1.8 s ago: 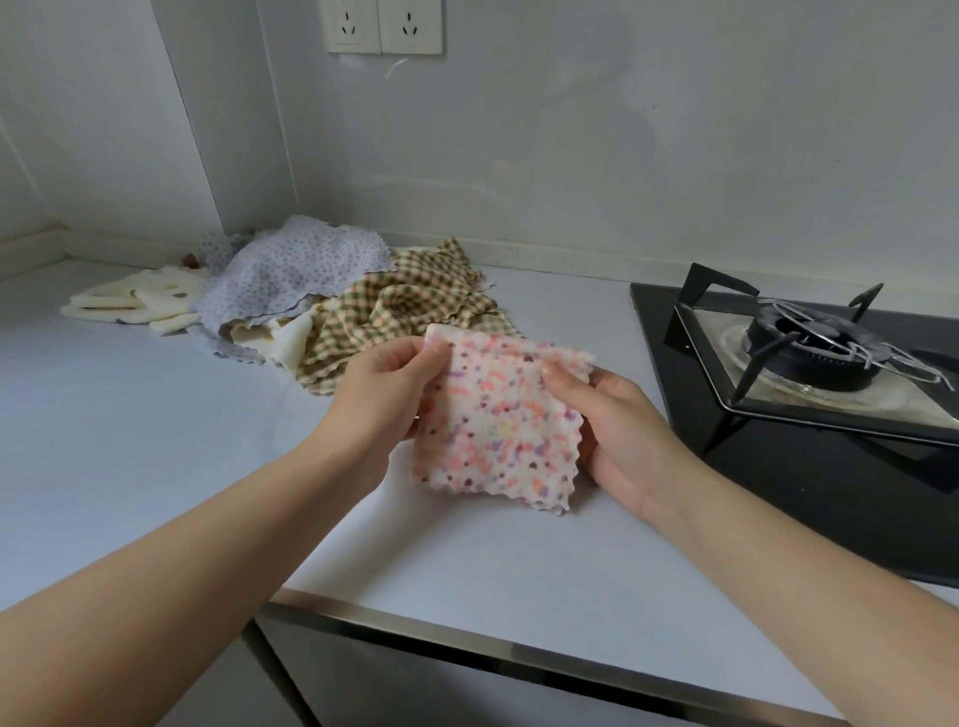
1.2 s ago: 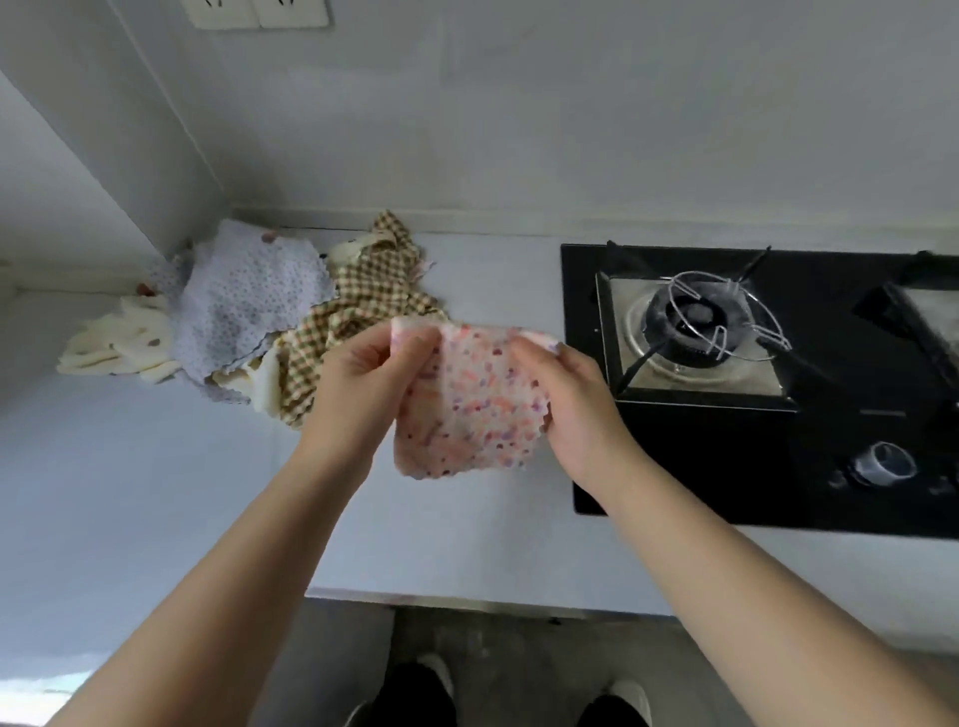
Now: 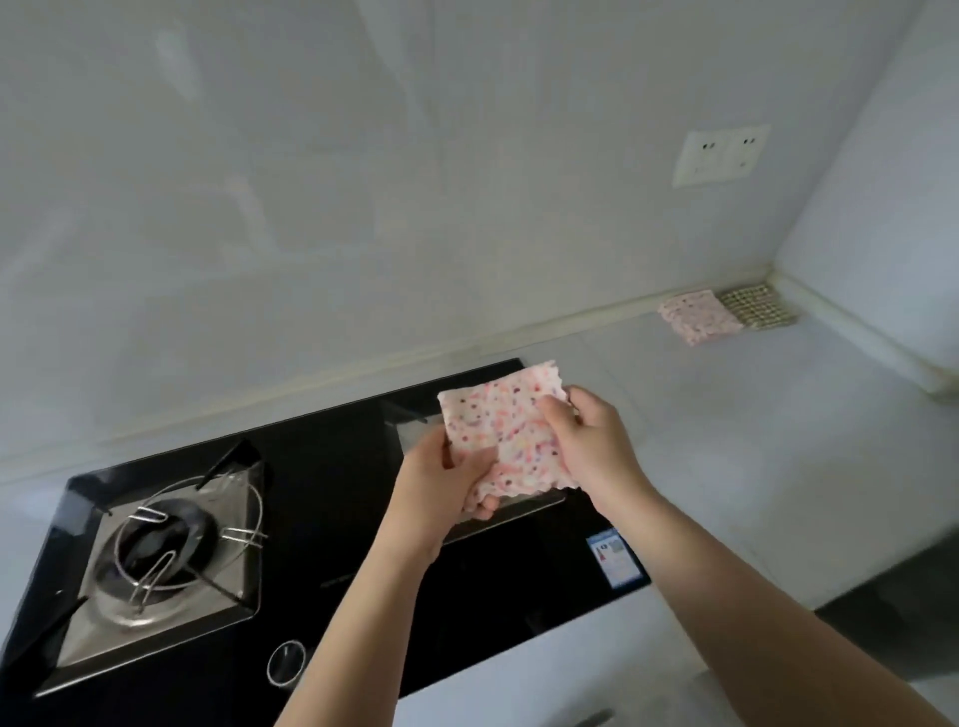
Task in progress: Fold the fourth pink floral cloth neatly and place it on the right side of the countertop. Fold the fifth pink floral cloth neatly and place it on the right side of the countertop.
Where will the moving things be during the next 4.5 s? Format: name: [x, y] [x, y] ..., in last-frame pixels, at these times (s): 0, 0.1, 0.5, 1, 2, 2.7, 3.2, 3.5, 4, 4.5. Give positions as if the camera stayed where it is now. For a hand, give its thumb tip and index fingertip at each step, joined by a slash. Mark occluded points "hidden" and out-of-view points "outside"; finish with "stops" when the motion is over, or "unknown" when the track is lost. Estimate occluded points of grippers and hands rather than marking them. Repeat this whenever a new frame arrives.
pink floral cloth: [506, 432] [578, 387] [711, 343] [745, 278] [743, 295] hidden hidden hidden hidden hidden
left hand: [492, 451]/[484, 438] [545, 405]/[533, 401] [667, 388]/[649, 373] [694, 301]/[699, 316] [622, 440]/[618, 419] outside outside outside outside outside
right hand: [544, 396]/[546, 425] [591, 369]/[593, 394] [695, 360]/[693, 373] [729, 291]/[729, 306] [654, 395]/[639, 381] outside/[106, 687] outside outside outside outside

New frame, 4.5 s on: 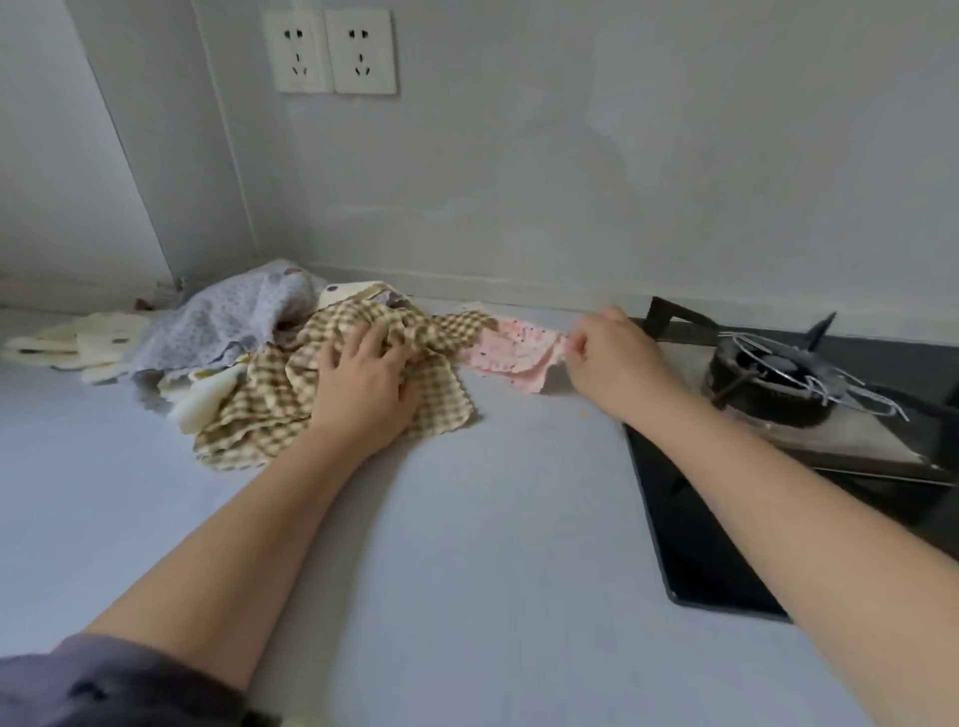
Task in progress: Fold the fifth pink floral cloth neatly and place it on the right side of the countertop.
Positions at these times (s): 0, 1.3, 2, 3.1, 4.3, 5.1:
pink floral cloth: [512, 351] [470, 434] [448, 474] [456, 442] [485, 409] [499, 396]
left hand: [417, 384]/[411, 358] [439, 393]/[450, 419] [441, 411]/[428, 426] [431, 481]/[423, 448] [359, 352]/[367, 367] [383, 315]/[386, 328]
right hand: [576, 341]/[575, 350] [495, 418]/[499, 431] [482, 442]/[484, 455] [526, 435]/[478, 390] [556, 359]/[560, 389] [569, 339]/[571, 334]

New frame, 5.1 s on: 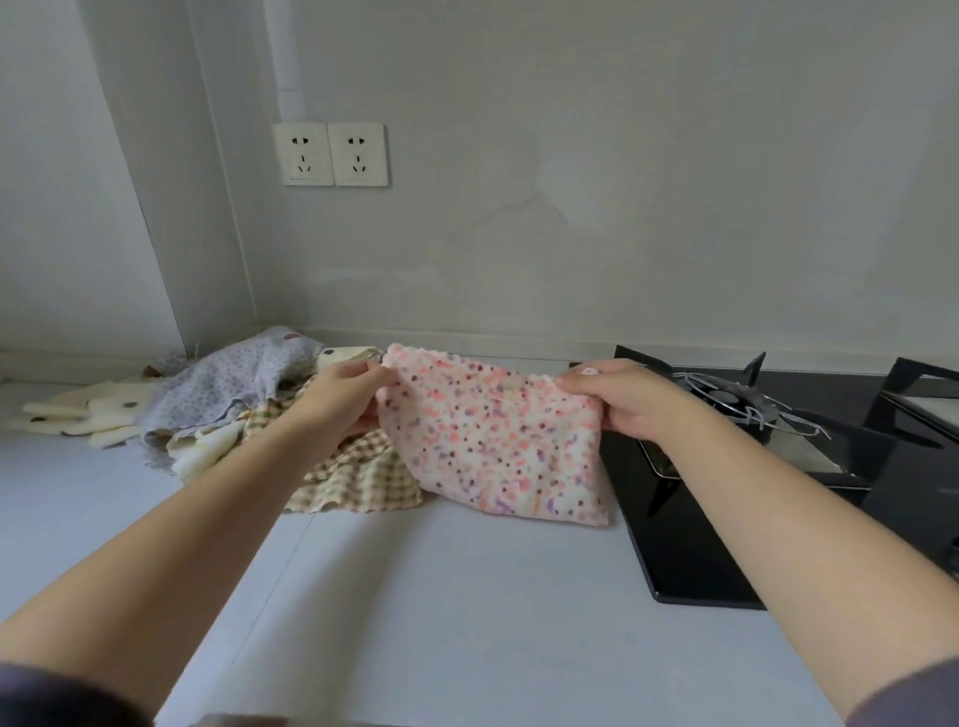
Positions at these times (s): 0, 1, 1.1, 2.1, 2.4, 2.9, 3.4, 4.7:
pink floral cloth: [498, 438] [478, 554] [476, 546] [474, 501] [465, 516] [457, 526] [453, 476] [484, 455]
left hand: [395, 374]/[398, 385] [332, 594]/[310, 601] [342, 539]/[316, 564] [462, 487]/[452, 442] [455, 470]/[444, 448] [475, 476]/[453, 488] [462, 447]/[458, 416] [458, 440]/[439, 408]
right hand: [552, 386]/[553, 382] [607, 597]/[602, 589] [599, 535]/[593, 533] [485, 513]/[496, 463] [528, 475]/[515, 454] [495, 493]/[490, 451] [507, 432]/[486, 470] [526, 443]/[536, 402]

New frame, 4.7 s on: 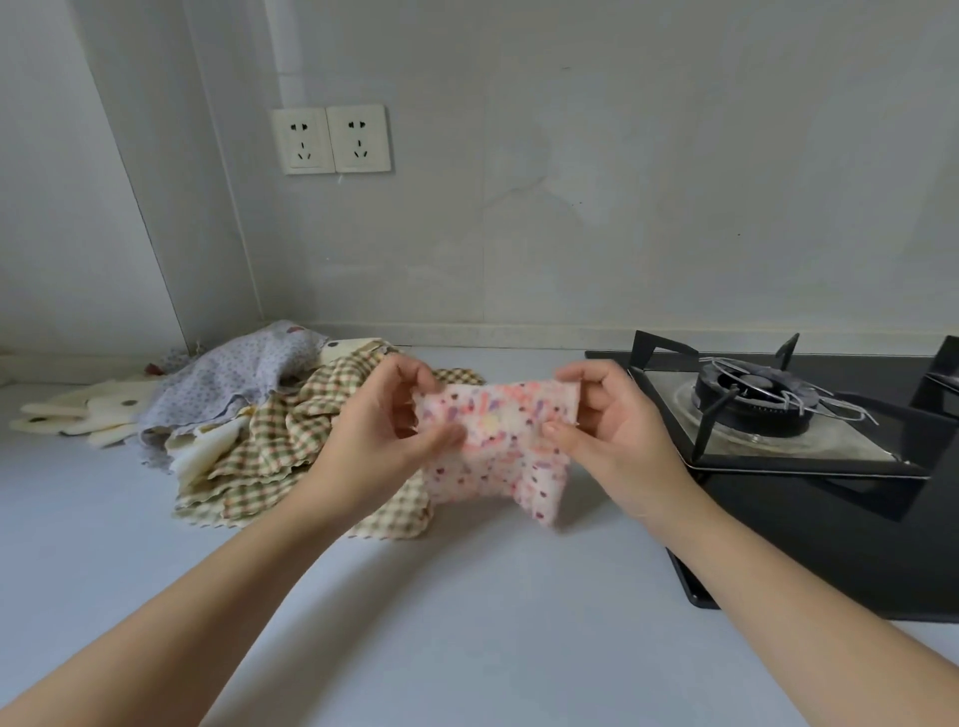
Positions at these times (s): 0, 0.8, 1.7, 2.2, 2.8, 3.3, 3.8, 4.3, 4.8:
pink floral cloth: [496, 445] [486, 466] [493, 480] [419, 527] [457, 539] [471, 518] [468, 567] stops
left hand: [467, 429]/[445, 395] [450, 391]/[440, 418] [438, 414]/[452, 422] [424, 438]/[429, 440] [438, 468]/[449, 452] [384, 452]/[428, 442] [406, 550]/[415, 537] [397, 590]/[372, 604] [357, 611]/[344, 609]
right hand: [542, 432]/[552, 386] [519, 456]/[524, 391] [521, 439]/[501, 446] [529, 403]/[494, 433] [473, 482]/[473, 498] [538, 477]/[519, 471] [560, 522]/[545, 495] [563, 571]/[552, 567] [634, 563]/[603, 577]

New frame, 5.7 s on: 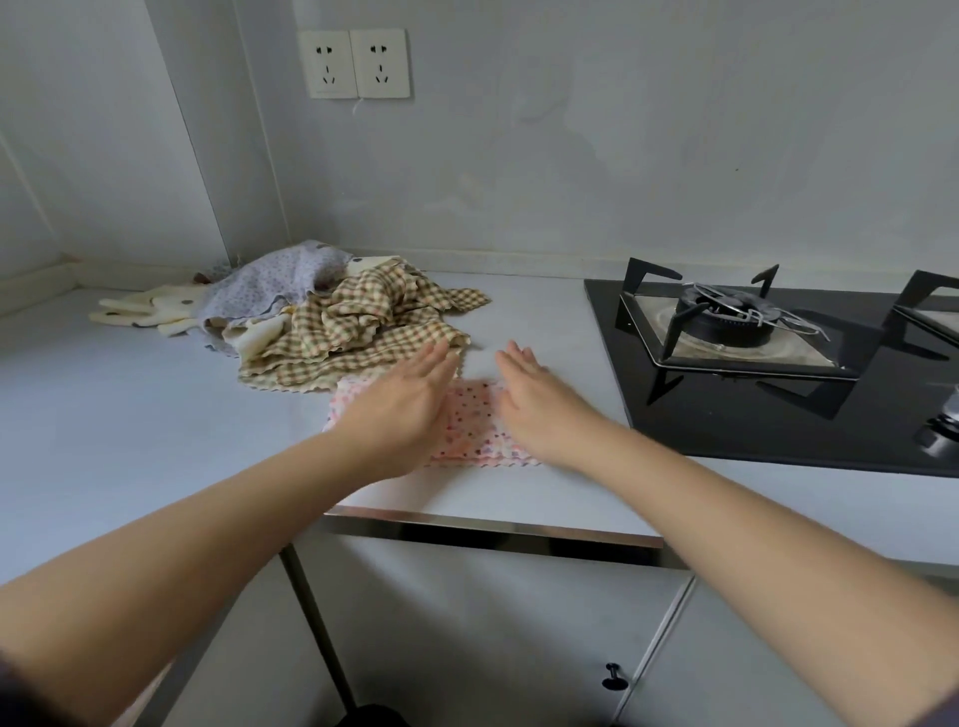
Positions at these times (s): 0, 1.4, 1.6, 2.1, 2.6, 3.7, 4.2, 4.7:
pink floral cloth: [466, 423] [502, 401] [504, 403] [520, 424] [531, 429] [559, 209] outside outside
left hand: [446, 389]/[454, 346] [462, 321]/[486, 337] [504, 355]/[503, 347] [538, 375]/[517, 373] [509, 362]/[502, 332] [532, 196]/[534, 150] outside outside
right hand: [497, 387]/[496, 346] [503, 326]/[468, 365] [541, 380]/[529, 378] [560, 407]/[556, 404] [570, 391]/[558, 360] [575, 228]/[568, 217] outside outside

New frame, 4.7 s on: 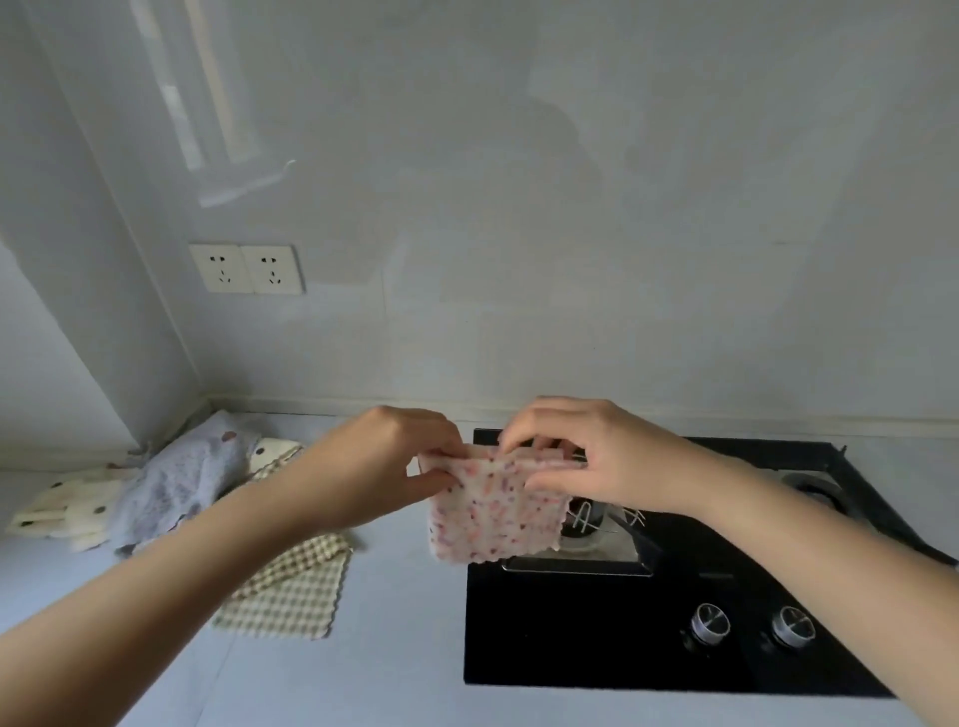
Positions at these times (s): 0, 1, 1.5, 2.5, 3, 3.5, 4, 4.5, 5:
pink floral cloth: [496, 505] [378, 467] [399, 440] [455, 462] [463, 435] [455, 432] [485, 457] [492, 448] [513, 468]
left hand: [450, 475]/[462, 461] [338, 454]/[342, 448] [357, 454]/[363, 434] [396, 471]/[410, 480] [427, 427]/[435, 424] [427, 441]/[445, 436] [435, 429]/[440, 418] [453, 471]/[466, 439] [458, 496]/[467, 495]
right hand: [520, 482]/[499, 454] [409, 445]/[419, 442] [438, 404]/[429, 401] [470, 391]/[474, 413] [497, 382]/[500, 405] [512, 425]/[486, 403] [542, 436]/[501, 432] [541, 431]/[513, 438] [541, 426]/[540, 443]

